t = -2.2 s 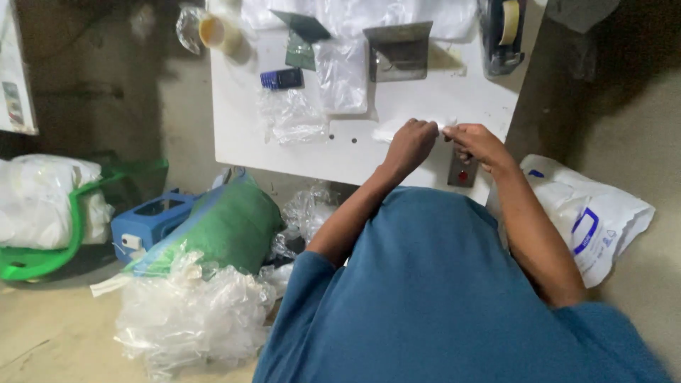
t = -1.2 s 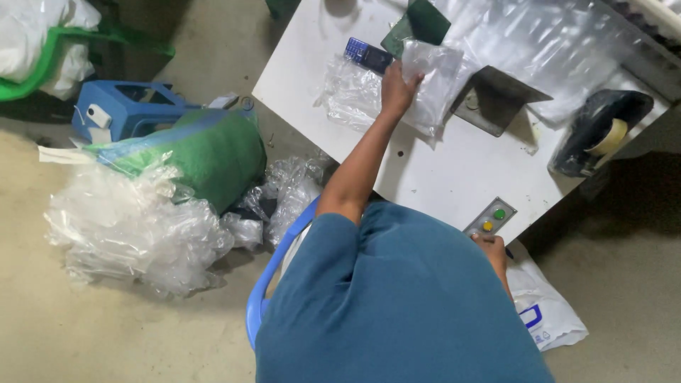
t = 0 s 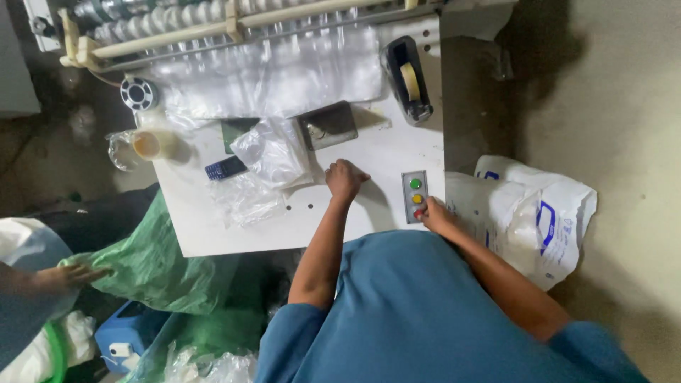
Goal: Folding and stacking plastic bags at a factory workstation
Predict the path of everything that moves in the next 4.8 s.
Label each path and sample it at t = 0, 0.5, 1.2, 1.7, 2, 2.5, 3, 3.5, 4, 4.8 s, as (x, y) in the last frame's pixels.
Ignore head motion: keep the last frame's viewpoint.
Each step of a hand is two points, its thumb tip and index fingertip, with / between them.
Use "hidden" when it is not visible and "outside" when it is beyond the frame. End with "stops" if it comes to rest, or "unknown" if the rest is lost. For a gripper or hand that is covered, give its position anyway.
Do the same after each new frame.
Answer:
stack of clear plastic bags: hidden hidden hidden (198, 96) (146, 134) (341, 166) (253, 248) stops
stack of clear plastic bags: hidden hidden hidden (331, 68) (370, 51) (386, 85) (378, 215) (383, 209) (343, 189) (365, 191)
left hand: (367, 181)/(345, 169) (363, 168)/(344, 160) (267, 149)/(284, 151) (206, 93)/(215, 97) (158, 118)/(155, 118) (359, 141)/(343, 124) (374, 243)/(379, 261) (368, 207)/(350, 196) (337, 218)/(328, 206) (272, 192)/(270, 195)
right hand: (417, 216)/(423, 208) (414, 213)/(420, 199) (404, 183)/(405, 177) (350, 77)/(357, 75) (386, 66)/(395, 33) (404, 95)/(406, 53) (401, 212)/(400, 183) (389, 212)/(393, 206) (352, 209)/(350, 182) (360, 210)/(368, 178)

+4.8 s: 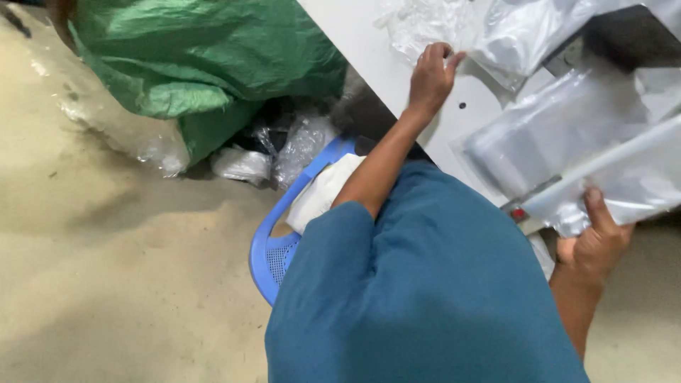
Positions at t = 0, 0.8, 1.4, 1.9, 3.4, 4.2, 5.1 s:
stack of clear plastic bags: (612, 181) (616, 164) (559, 159) (477, 128) (532, 140) (595, 186) (529, 214)
thin crinkled clear wrapper bag: hidden (461, 64) (491, 103) (491, 103) (537, 103) outside (612, 244)
left hand: (462, 56)/(450, 55) (458, 90)/(458, 83) (455, 71)/(425, 48) (384, 69)/(385, 70) (436, 59)/(428, 63) (561, 137)/(541, 149) (578, 195)/(572, 191)
right hand: (586, 190)/(623, 172) (576, 181)/(602, 179) (533, 175)/(551, 166) (474, 140)/(480, 130) (519, 149)/(538, 144) (576, 198)/(594, 194) (544, 195)/(554, 181)

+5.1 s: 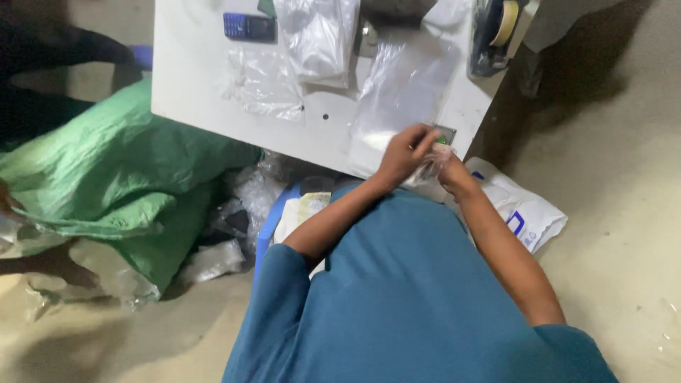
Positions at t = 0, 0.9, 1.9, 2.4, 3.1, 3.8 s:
stack of clear plastic bags: (398, 101) (405, 161) (401, 116) (415, 90) (375, 128) (357, 114)
left hand: (439, 134)/(437, 133) (394, 153)/(390, 163) (381, 118)/(378, 126) (361, 136)/(361, 128) (366, 143)/(368, 117) (286, 207)/(289, 193)
right hand: (435, 145)/(433, 130) (434, 152)/(438, 123) (400, 139)/(406, 130) (416, 118)/(428, 105) (377, 119)/(411, 123) (381, 113)/(383, 111)

